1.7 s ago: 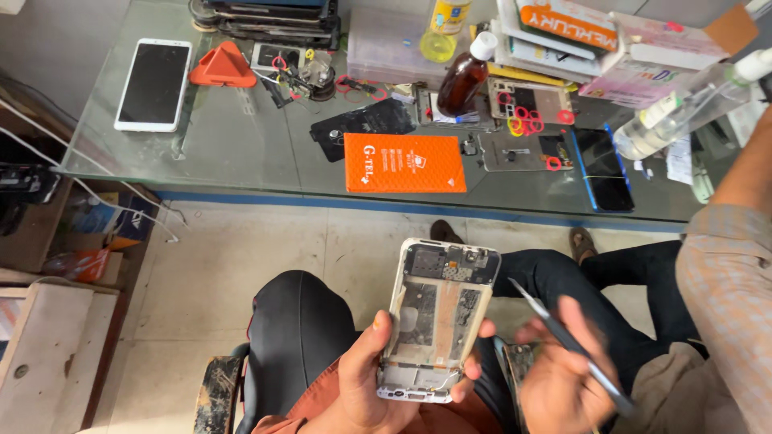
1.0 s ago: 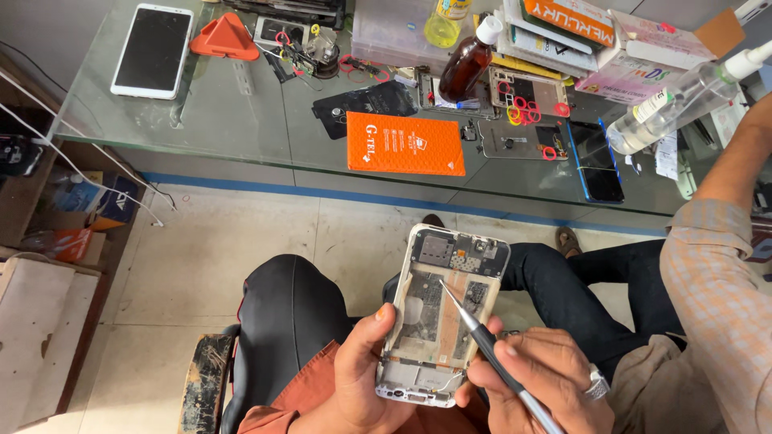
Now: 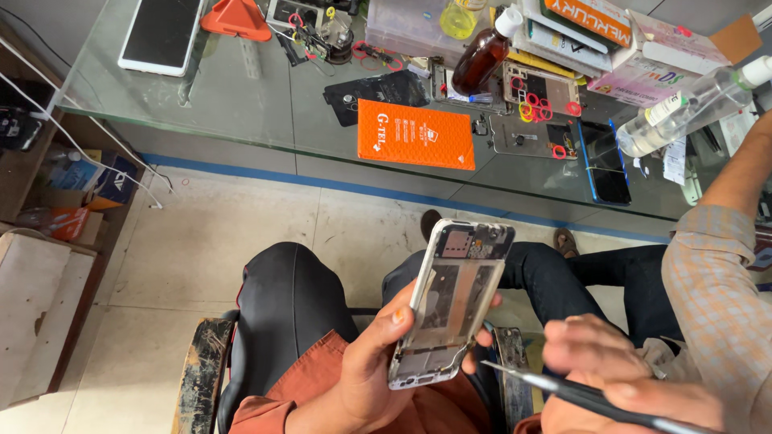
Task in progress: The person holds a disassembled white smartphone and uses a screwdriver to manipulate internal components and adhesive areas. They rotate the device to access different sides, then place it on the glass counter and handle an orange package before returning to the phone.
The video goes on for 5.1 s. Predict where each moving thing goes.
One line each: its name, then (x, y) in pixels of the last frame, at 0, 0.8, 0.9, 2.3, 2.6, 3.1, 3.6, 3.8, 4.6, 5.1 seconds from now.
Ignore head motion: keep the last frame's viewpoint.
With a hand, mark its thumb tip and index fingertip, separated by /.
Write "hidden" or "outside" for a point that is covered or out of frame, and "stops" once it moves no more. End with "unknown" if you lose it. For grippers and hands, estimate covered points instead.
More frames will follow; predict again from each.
disassembled white smartphone: (451, 304) (463, 297) (465, 300) (452, 312) (448, 317) (441, 318) (442, 319) (441, 318) (441, 306) (438, 303)
black and silver screwdriver: (597, 403) (530, 330) (527, 320) (596, 404) (571, 385) (528, 368) (528, 391) (522, 387) (530, 354) (508, 352)
left hand: (404, 307)/(470, 270) (437, 350)/(462, 281) (440, 350)/(464, 287) (398, 319)/(469, 287) (385, 326)/(469, 294) (384, 330)/(446, 298) (386, 329)/(445, 296) (385, 331)/(448, 296) (384, 313)/(436, 283) (384, 306)/(433, 278)
right hand: (589, 376)/(577, 354) (468, 327)/(472, 320) (468, 322)/(472, 317) (528, 359)/(532, 337) (513, 355)/(526, 306) (486, 349)/(517, 297) (479, 348)/(504, 309) (479, 343)/(497, 306) (489, 317)/(491, 296) (475, 311)/(484, 295)

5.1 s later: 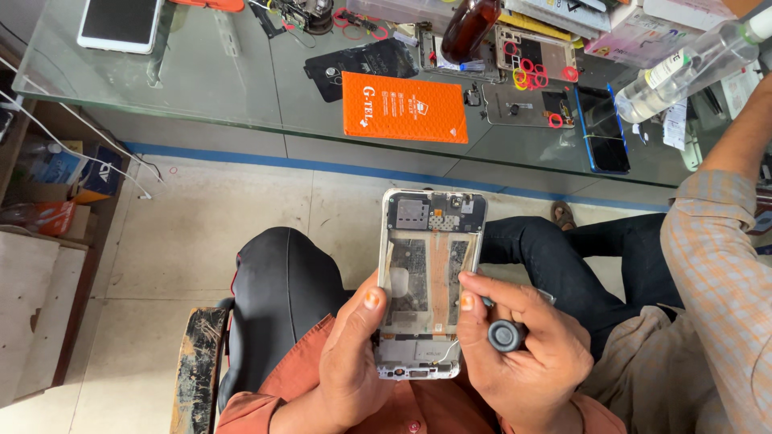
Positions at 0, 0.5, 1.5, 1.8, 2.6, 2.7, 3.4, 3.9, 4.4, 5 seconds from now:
disassembled white smartphone: (429, 285) (423, 282) (430, 286) (434, 288) (425, 286) (425, 283) (431, 286) (431, 287) (420, 284) (414, 278)
black and silver screwdriver: (503, 333) (574, 353) (498, 332) (498, 327) (485, 359) (479, 361) (481, 351) (489, 340) (478, 372) (529, 374)
left hand: (372, 291)/(424, 259) (366, 284)/(439, 262) (375, 285)/(445, 272) (377, 292)/(438, 276) (373, 283)/(448, 262) (371, 284)/(444, 259) (377, 287)/(447, 267) (376, 288)/(449, 271) (368, 282)/(441, 259) (359, 279)/(433, 256)
right hand: (468, 291)/(477, 274) (522, 333)/(541, 302) (487, 352)/(509, 329) (481, 337)/(504, 309) (474, 372)/(489, 341) (477, 378)/(489, 343) (498, 356)/(501, 327) (496, 361)/(502, 329) (481, 389)/(485, 350) (538, 387)/(541, 358)

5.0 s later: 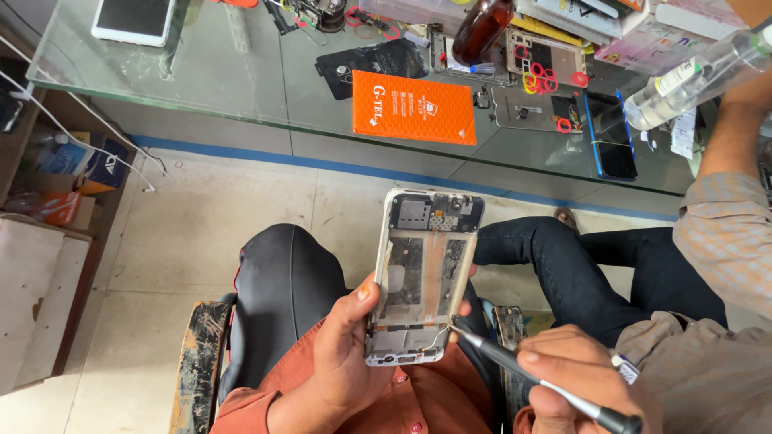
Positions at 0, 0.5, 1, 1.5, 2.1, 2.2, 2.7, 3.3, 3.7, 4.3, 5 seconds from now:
disassembled white smartphone: (423, 278) (428, 282) (431, 286) (432, 286) (441, 292) (439, 290) (435, 291) (448, 297) (433, 289) (432, 287) (430, 283)
black and silver screwdriver: (534, 377) (552, 358) (566, 359) (561, 354) (557, 339) (555, 337) (521, 315) (510, 318) (495, 343) (479, 357) (535, 374)
left hand: (369, 278)/(441, 257) (376, 281)/(445, 262) (377, 283)/(447, 264) (379, 289)/(444, 267) (391, 291)/(458, 270) (388, 290)/(456, 269) (382, 286)/(453, 278) (395, 291)/(462, 283) (383, 287)/(451, 264) (383, 288)/(451, 262) (381, 282)/(446, 256)
right hand: (543, 390)/(546, 361) (551, 379)/(552, 348) (566, 370)/(566, 341) (574, 374)/(576, 347) (559, 351)/(562, 324) (551, 349)/(555, 324) (531, 329)/(529, 304) (501, 327)/(515, 299) (490, 364)/(497, 335) (501, 372)/(494, 343) (538, 383)/(528, 358)

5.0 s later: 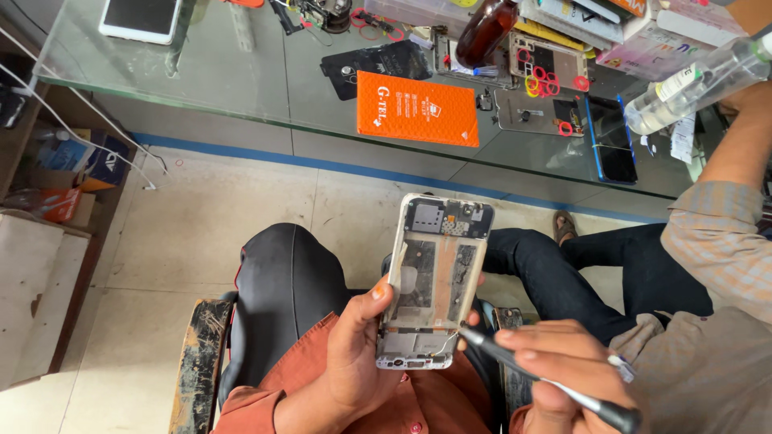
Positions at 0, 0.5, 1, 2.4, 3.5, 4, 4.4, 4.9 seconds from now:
disassembled white smartphone: (432, 282) (429, 280) (439, 290) (448, 295) (435, 286) stops
black and silver screwdriver: (536, 374) (544, 372) (561, 347) (504, 329) (481, 368) (567, 366) (545, 370) (561, 364)
left hand: (384, 281)/(448, 256) (382, 283)/(444, 258) (391, 289)/(457, 264) (396, 296)/(445, 277) (386, 288)/(443, 265) (383, 284)/(444, 253) (383, 284)/(444, 253) (389, 287)/(451, 263)
right hand: (538, 382)/(528, 358) (546, 381)/(536, 356) (555, 361)/(568, 329) (498, 348)/(503, 330) (495, 379)/(493, 350) (573, 360)/(567, 353) (558, 395)/(555, 363) (566, 375)/(568, 351)

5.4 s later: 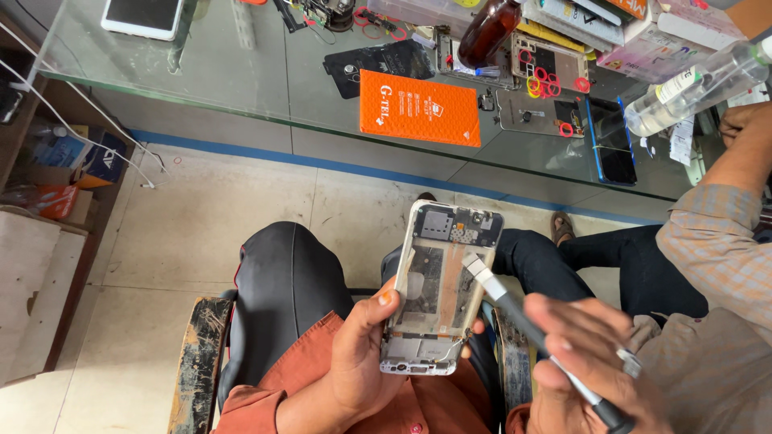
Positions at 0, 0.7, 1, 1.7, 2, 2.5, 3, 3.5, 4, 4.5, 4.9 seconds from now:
disassembled white smartphone: (439, 288) (441, 290) (439, 289) (442, 290) (441, 289) (444, 293) (441, 290) (436, 286) (436, 287) (426, 279) (425, 278)
black and silver screwdriver: (544, 342) (552, 340) (529, 330) (527, 327) (501, 338) (505, 328) (500, 348) (520, 345) (553, 354) (540, 367) (534, 355)
left hand: (391, 290)/(456, 270) (392, 292)/(455, 268) (391, 288)/(454, 266) (394, 290)/(454, 271) (391, 292)/(441, 268) (395, 294)/(454, 270) (391, 292)/(443, 270) (391, 286)/(452, 262) (391, 284)/(455, 264) (379, 283)/(440, 254) (379, 281)/(441, 251)
right hand: (534, 354)/(552, 331) (545, 353)/(557, 335) (527, 347)/(543, 326) (514, 345)/(529, 324) (508, 348)/(521, 322) (510, 338)/(524, 319) (516, 351)/(517, 327) (528, 361)/(540, 334) (563, 361)/(584, 341) (549, 383)/(562, 361) (546, 365)/(545, 350)

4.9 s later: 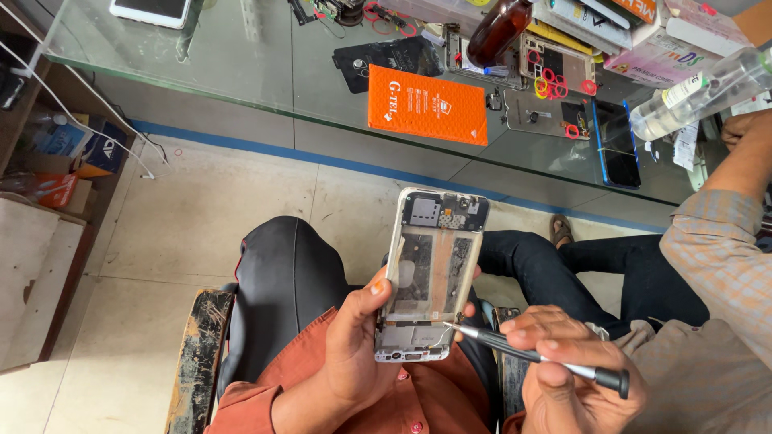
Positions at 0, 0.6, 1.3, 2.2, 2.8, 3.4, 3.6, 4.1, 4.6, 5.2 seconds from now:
disassembled white smartphone: (429, 276) (429, 275) (425, 273) (435, 284) (437, 285) (435, 285) (435, 285) (447, 292) (454, 296) (456, 297)
black and silver screwdriver: (537, 356) (538, 348) (644, 375) (523, 337) (527, 341) (522, 346) (519, 343) (527, 337) (545, 324) (532, 323)
left hand: (383, 278)/(445, 249) (382, 273)/(448, 248) (377, 274)/(444, 246) (382, 298)/(434, 268) (384, 298)/(438, 269) (382, 296)/(443, 269) (383, 297)/(443, 263) (396, 303)/(448, 280) (405, 304)/(465, 279) (418, 325)/(463, 297)
right hand: (549, 365)/(548, 350) (562, 358)/(558, 343) (617, 375)/(594, 352) (472, 323)/(481, 302) (473, 318)/(489, 292) (468, 322)/(485, 295) (467, 323)/(482, 297) (478, 305)/(490, 285) (491, 285)/(513, 273) (484, 283)/(512, 269)

